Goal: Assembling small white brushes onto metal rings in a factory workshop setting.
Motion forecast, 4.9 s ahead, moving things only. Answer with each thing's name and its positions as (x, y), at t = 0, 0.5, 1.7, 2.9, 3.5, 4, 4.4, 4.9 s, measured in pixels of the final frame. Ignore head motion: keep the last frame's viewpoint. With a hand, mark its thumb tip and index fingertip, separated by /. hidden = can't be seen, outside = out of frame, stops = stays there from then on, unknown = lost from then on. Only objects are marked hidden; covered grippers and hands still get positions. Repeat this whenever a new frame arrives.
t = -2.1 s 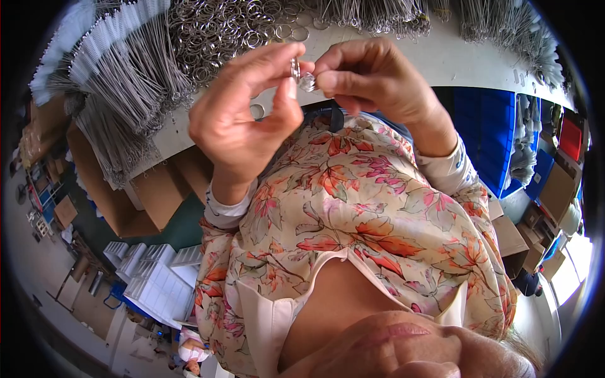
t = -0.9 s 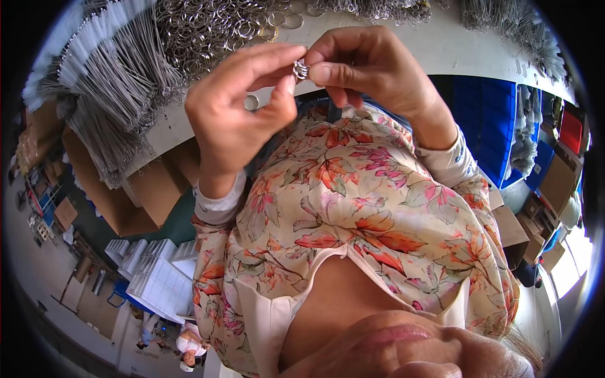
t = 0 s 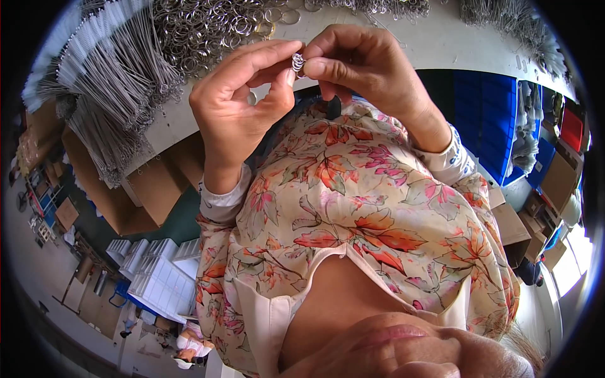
white brush set on a metal ring: (299, 64) (427, 53) hidden (473, 46) stops
left hand: (287, 69)/(290, 42) (267, 90)/(260, 79) (376, 14)/outside (103, 126)/(102, 129) (105, 123)/(104, 125) (106, 129)/(105, 133) (106, 129)/(108, 132) (105, 128)/(105, 128)
right hand: (311, 66)/(304, 66) (390, 43)/(387, 36) (425, 113)/(430, 112) outside unknown

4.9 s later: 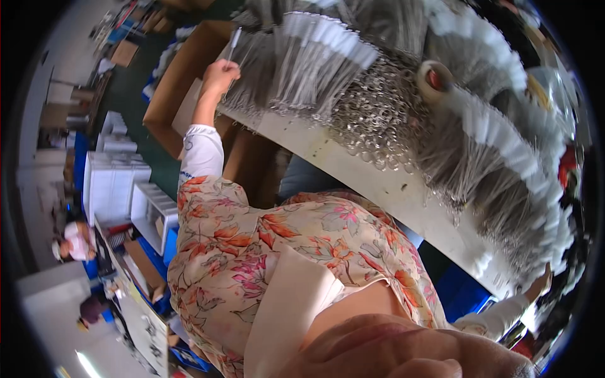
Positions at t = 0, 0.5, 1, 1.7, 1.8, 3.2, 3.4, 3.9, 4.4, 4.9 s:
white brush set on a metal ring: (473, 257) hidden hidden hidden hidden (438, 248) (424, 229) (413, 215) (392, 201) (389, 203)
bunch of white wire brushes: (232, 49) (233, 49) (471, 148) (472, 180) (454, 211) hidden hidden hidden hidden hidden
left hand: (234, 72)/(233, 71) (244, 64)/(261, 66) (443, 162)/(450, 140) (447, 189)/(460, 125) (440, 203)/(458, 109) (420, 200)/(434, 198) (397, 184)/(412, 181) (375, 175)/(392, 169) (384, 172)/(400, 158) (384, 171)/(399, 162)
right hand: (548, 263)/(546, 264) (564, 182)/(563, 175) (457, 154)/(445, 123) (472, 179)/(469, 169) (445, 183)/(441, 176) (408, 223)/(411, 222) (388, 211)/(392, 210) (374, 201)/(378, 199) (404, 180)/(398, 175) (392, 188)/(388, 180)

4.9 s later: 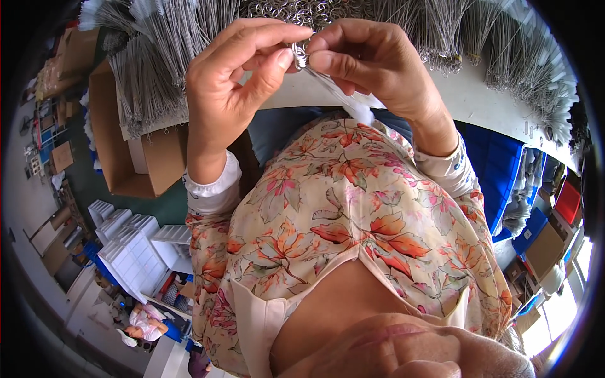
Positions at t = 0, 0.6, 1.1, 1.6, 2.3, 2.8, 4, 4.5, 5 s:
white brush set on a metal ring: (326, 80) (293, 88) (249, 107) (191, 166) (213, 161) (211, 146) (223, 163) (235, 171) hidden
left hand: (285, 49)/(294, 26) (241, 56)/(260, 52) (192, 62)/(208, 53) (253, 162)/(253, 150) (212, 179)/(208, 165) (210, 175)/(212, 160) (233, 165)/(228, 148) (235, 169)/(232, 167) (133, 188)/(128, 186)
right hand: (313, 60)/(308, 56) (288, 60)/(282, 57) (247, 68)/(243, 64) (225, 102)/(231, 152) (227, 168)/(232, 176) (235, 154)/(235, 148) (261, 148)/(260, 142) (259, 161)/(248, 150) (307, 93)/(291, 85)

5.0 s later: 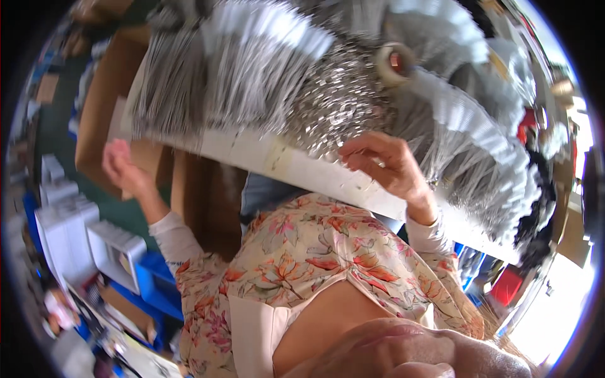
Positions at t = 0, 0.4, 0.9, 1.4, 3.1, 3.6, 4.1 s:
left hand: (123, 154)/(117, 149) outside outside outside (120, 43)/(147, 41) outside outside
right hand: (352, 162)/(343, 152) (484, 74)/(476, 68) (436, 29)/(437, 40) (526, 51)/(528, 53) (490, 64)/(493, 64) unknown

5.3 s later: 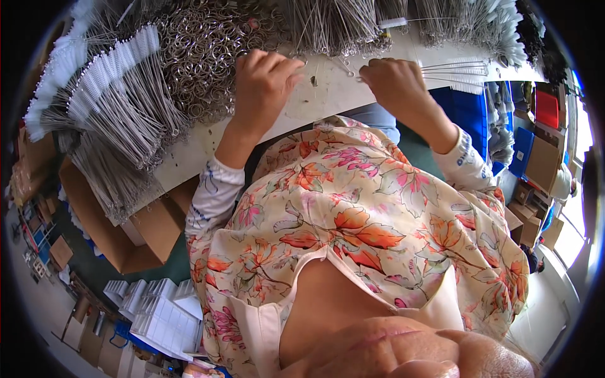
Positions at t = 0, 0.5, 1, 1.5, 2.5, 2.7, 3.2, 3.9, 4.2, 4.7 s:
white brush set on a metal ring: (435, 73) (287, 81) (279, 100) (325, 79) (241, 107) (314, 90) stops
bunch of white wire brushes: hidden hidden hidden hidden hidden hidden hidden (73, 156) (98, 170) (88, 171)
left hand: (307, 83)/(303, 72) (269, 71)/(269, 69) (260, 84)/(263, 69) (258, 92)/(263, 76) (220, 106)/(222, 77) (204, 93)/(193, 67) (115, 115)/(112, 119) (88, 158)/(89, 165) (108, 165)/(110, 168) (105, 170)/(102, 170)
right hand: (368, 80)/(369, 77) (295, 81)/(288, 85) (289, 101)/(280, 108) (289, 117)/(282, 107) (259, 109)/(252, 104) (259, 104)/(256, 99) (334, 3)/outside outside (432, 41)/(432, 38) (421, 65)/(415, 60)

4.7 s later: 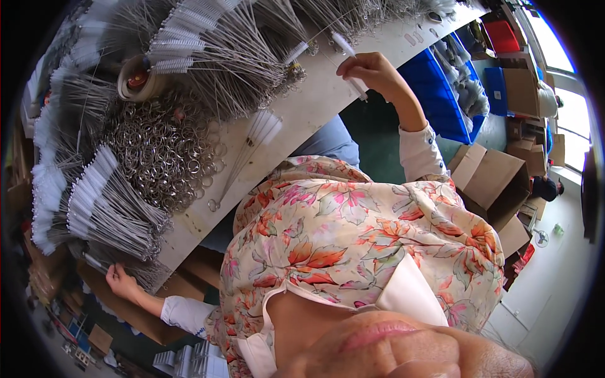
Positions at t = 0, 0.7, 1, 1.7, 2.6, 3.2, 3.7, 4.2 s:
bunch of white wire brushes: (102, 266) (104, 289) (96, 289) (100, 306) (190, 213) (182, 156) (208, 196) (238, 182)
left hand: (116, 263)/(113, 263) (112, 280)/(109, 278) (102, 285)/(98, 276) (104, 302)/(100, 286) (166, 172)/(162, 171) (176, 213)/(75, 211) (215, 199)/(180, 192) (234, 188)/(219, 183)
right hand: (349, 72)/(342, 69) (323, 71)/(311, 71) (326, 90)/(321, 87) outside (186, 106)/(170, 102) (193, 153)/(192, 159) (210, 191)/(218, 198) (234, 182)/(242, 187)

